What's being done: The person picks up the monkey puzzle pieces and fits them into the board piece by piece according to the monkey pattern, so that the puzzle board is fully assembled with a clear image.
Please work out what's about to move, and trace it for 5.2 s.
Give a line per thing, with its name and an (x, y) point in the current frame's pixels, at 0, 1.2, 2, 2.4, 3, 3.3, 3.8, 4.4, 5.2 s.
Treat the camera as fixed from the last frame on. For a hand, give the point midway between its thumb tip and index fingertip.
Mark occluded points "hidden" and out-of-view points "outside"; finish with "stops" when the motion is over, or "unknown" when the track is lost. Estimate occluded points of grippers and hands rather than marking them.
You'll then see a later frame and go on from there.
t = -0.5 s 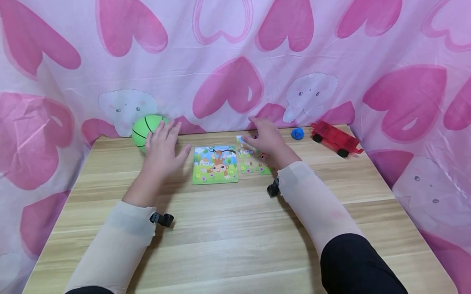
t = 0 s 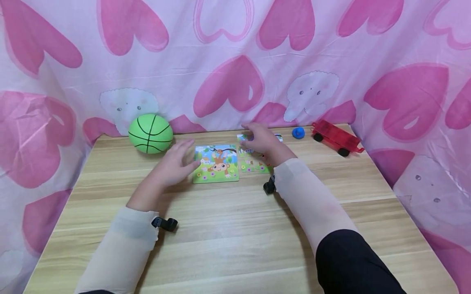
puzzle corner piece with cloud and leaves: (242, 138) (242, 137) (239, 135) (228, 138) (211, 146) (206, 149) (202, 151) stops
left hand: (196, 150) (197, 168) unknown
right hand: (241, 133) (240, 137) (238, 134) (227, 139) (210, 145) (204, 148) (202, 150) (202, 153) (216, 139)

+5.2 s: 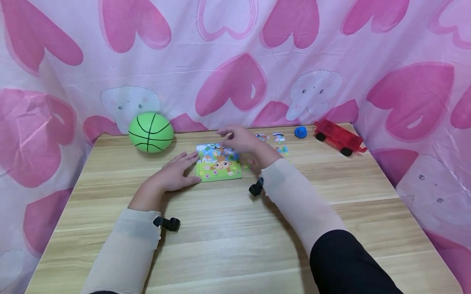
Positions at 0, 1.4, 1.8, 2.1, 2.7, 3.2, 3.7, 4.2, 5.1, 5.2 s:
puzzle edge piece with sky and branch: (261, 137) (259, 137) (259, 137) (260, 136) (251, 137) (234, 142) (221, 147) (218, 149) stops
right hand: (218, 138) (263, 136) (263, 136) (262, 135) (252, 131) (234, 138) (222, 143) (215, 145) (214, 148) (214, 148)

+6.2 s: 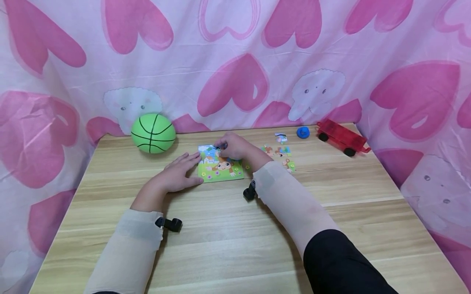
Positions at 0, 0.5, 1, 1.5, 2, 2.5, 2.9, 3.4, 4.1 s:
right hand: (216, 150) (216, 149) (229, 139) (257, 135) (273, 132) (283, 135) (284, 138) (282, 138) (281, 135)

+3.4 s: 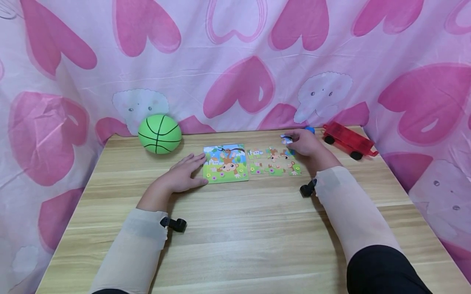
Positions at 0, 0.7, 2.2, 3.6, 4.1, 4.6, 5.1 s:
puzzle corner piece with cloud and branch: (287, 140) (287, 137) (240, 146) (238, 150) stops
right hand: (287, 140) (286, 137) (238, 142) (235, 150) (239, 146) (257, 144) (258, 149)

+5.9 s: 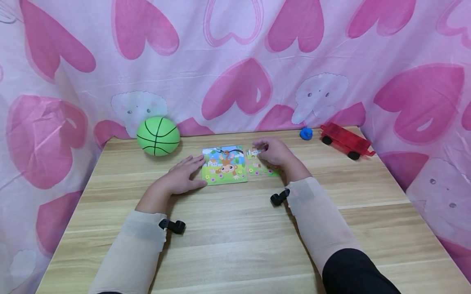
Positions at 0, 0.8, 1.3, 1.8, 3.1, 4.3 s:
puzzle piece with little house: (253, 153) (247, 151) (219, 154) (212, 161) stops
right hand: (256, 150) (249, 147) (221, 152) (212, 159) (209, 165) (217, 156)

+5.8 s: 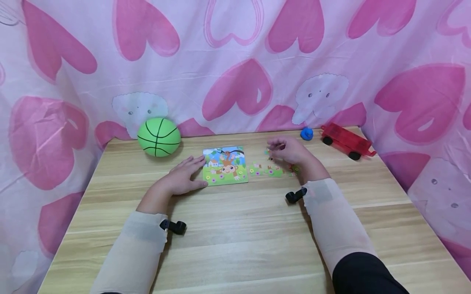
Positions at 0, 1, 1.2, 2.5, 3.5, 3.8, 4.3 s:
puzzle piece with monkey face: (270, 154) (272, 152) (272, 152) (230, 162) (224, 163) stops
right hand: (269, 148) (269, 152) (269, 151) (228, 152) (222, 159) stops

